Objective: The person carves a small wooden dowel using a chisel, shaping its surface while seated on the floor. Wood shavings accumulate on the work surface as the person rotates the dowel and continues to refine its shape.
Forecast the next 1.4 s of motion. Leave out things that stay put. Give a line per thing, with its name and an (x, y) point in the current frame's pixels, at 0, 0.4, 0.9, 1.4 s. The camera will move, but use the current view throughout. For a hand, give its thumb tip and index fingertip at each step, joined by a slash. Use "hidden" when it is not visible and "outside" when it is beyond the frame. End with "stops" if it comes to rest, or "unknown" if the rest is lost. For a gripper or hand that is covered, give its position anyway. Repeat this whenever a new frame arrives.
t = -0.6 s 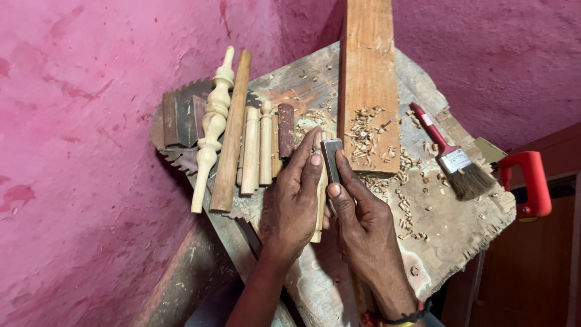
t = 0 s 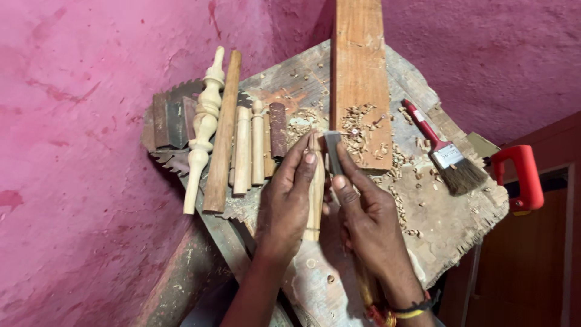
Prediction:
small carved wooden dowel: (315, 188) (303, 182) (307, 185) (351, 209)
steel chisel with wooden handle: (352, 227) (335, 230) (335, 232) (387, 192)
left hand: (309, 161)/(310, 140) (296, 150)/(298, 124) (301, 152)/(301, 126) (346, 196)/(349, 166)
right hand: (341, 189)/(343, 160) (314, 195)/(320, 162) (318, 193)/(324, 160) (388, 144)/(390, 118)

